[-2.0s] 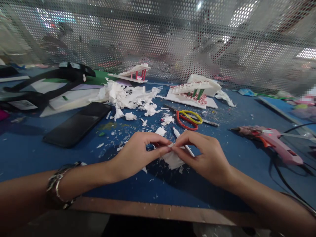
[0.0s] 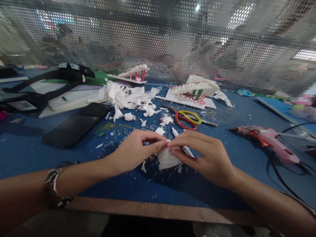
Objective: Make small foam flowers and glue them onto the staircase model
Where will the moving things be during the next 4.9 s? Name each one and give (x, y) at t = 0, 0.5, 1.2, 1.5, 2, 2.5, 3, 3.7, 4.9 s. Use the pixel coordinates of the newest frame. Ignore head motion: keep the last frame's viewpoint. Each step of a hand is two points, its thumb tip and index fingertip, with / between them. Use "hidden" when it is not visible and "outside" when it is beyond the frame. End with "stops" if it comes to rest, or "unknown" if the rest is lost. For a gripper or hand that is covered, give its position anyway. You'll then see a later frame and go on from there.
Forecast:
white foam flower piece: (168, 157) (169, 157) (168, 156) (168, 152) (169, 149) (167, 153) (168, 151) (174, 163) (170, 156)
left hand: (166, 143)/(169, 147) (167, 143)/(169, 149) (169, 149)/(170, 157) (171, 154)/(170, 155) (168, 143)/(171, 141) (169, 146)/(169, 148) (167, 144)/(169, 147) (168, 161)/(179, 163) (169, 145)/(170, 149)
right hand: (174, 151)/(168, 149) (172, 154)/(169, 149) (173, 150)/(173, 151) (173, 151)/(175, 152) (176, 143)/(176, 146) (175, 150)/(178, 152) (176, 150)/(178, 155) (172, 163)/(181, 160) (176, 148)/(168, 146)

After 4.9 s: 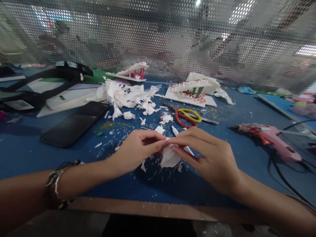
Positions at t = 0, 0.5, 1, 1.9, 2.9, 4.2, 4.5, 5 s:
white foam flower piece: (170, 155) (174, 158) (173, 158) (172, 153) (172, 163) (171, 161) (171, 161) (171, 164)
left hand: (169, 144)/(170, 148) (170, 147)/(173, 151) (172, 148)/(174, 150) (170, 146)/(171, 150) (172, 155)/(172, 161) (167, 156)/(176, 161) (167, 155)/(178, 158) (170, 157)/(174, 156)
right hand: (176, 147)/(167, 145) (174, 144)/(173, 148) (174, 143)/(178, 148) (180, 139)/(177, 136) (177, 152)/(177, 153) (178, 164)/(179, 167) (180, 164)/(181, 167) (178, 164)/(182, 166)

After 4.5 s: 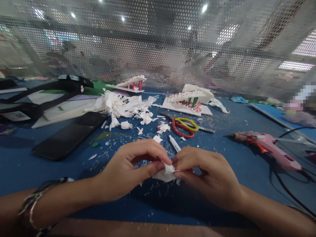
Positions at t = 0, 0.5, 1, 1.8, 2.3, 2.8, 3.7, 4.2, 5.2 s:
white foam flower piece: (166, 172) (167, 176) (168, 171) (162, 167) (163, 166) (162, 165) (168, 171) (168, 169) (167, 185)
left hand: (163, 166)/(174, 169) (166, 168)/(170, 167) (168, 171)/(175, 168) (166, 160)/(167, 160) (167, 159)/(167, 161) (166, 158)/(167, 158) (169, 164)/(170, 164) (168, 172)/(173, 168) (168, 178)/(174, 183)
right hand: (176, 176)/(177, 179) (174, 176)/(178, 178) (168, 170)/(177, 173) (172, 167)/(164, 164) (170, 161)/(164, 163) (172, 165)/(164, 164) (175, 165)/(172, 164) (169, 165)/(176, 171) (172, 181)/(179, 172)

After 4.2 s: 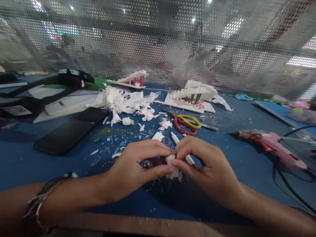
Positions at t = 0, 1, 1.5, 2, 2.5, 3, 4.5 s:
white foam flower piece: (171, 166) (170, 182) (170, 151) (176, 134) (174, 130) (173, 128) (163, 124)
pink hot glue gun: (270, 142) (270, 142) (275, 139) (260, 124) (239, 102) (224, 106) (255, 131)
left hand: (171, 169)/(176, 165) (171, 175)/(177, 180) (169, 145)/(175, 142) (163, 139)/(180, 137) (159, 137)/(173, 139) (159, 135)/(177, 137) (164, 124)/(168, 122)
right hand: (172, 162)/(179, 168) (175, 178)/(182, 169) (275, 143)/(273, 148) unknown

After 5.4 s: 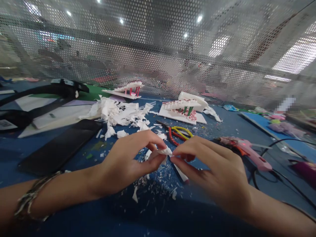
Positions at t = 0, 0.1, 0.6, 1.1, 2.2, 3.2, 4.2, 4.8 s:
white foam flower piece: (163, 152) (163, 152) (161, 153) (163, 161) (161, 177) (166, 165) (158, 149) (156, 140)
scissors with red and yellow handles: (177, 132) (177, 132) (177, 132) (177, 132) (177, 132) (177, 132) (174, 133) (197, 138)
left hand: (162, 154)/(162, 152) (162, 154)/(163, 154) (163, 155)/(164, 152) (166, 155)/(167, 153) (171, 171)/(167, 155) (164, 166)/(160, 180) (161, 152)/(163, 161) (156, 140)/(158, 151)
right hand: (174, 160)/(175, 161) (175, 160)/(174, 161) (176, 158)/(175, 161) (173, 158)/(176, 160) (166, 189)/(163, 169) (171, 170)/(160, 164) (181, 136)/(179, 133) (193, 147)/(196, 148)

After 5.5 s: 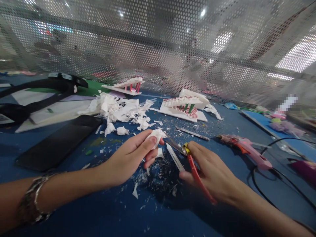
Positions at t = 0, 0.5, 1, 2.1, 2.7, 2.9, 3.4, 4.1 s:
white foam flower piece: (157, 136) (161, 141) (161, 143) (164, 152) (176, 176) (176, 176) (176, 174) (173, 170)
scissors with red and yellow handles: (189, 155) (183, 159) (184, 163) (183, 167) (195, 153) (199, 148) (203, 153) (203, 153)
white foam offcut: hidden hidden hidden hidden (150, 155) (143, 143) (137, 141) (128, 138)
left hand: (157, 136)/(161, 147) (162, 145)/(161, 165) (162, 146)/(164, 167) (167, 160)/(161, 191) (154, 156)/(148, 163) (149, 144)/(144, 132) (145, 137)/(142, 138) (164, 167)/(162, 177)
right hand: (176, 172)/(189, 165) (166, 180)/(184, 170) (171, 170)/(187, 174) (167, 184)/(187, 171) (185, 159)/(204, 164) (201, 148)/(207, 155) (175, 180)/(170, 176) (178, 175)/(170, 171)

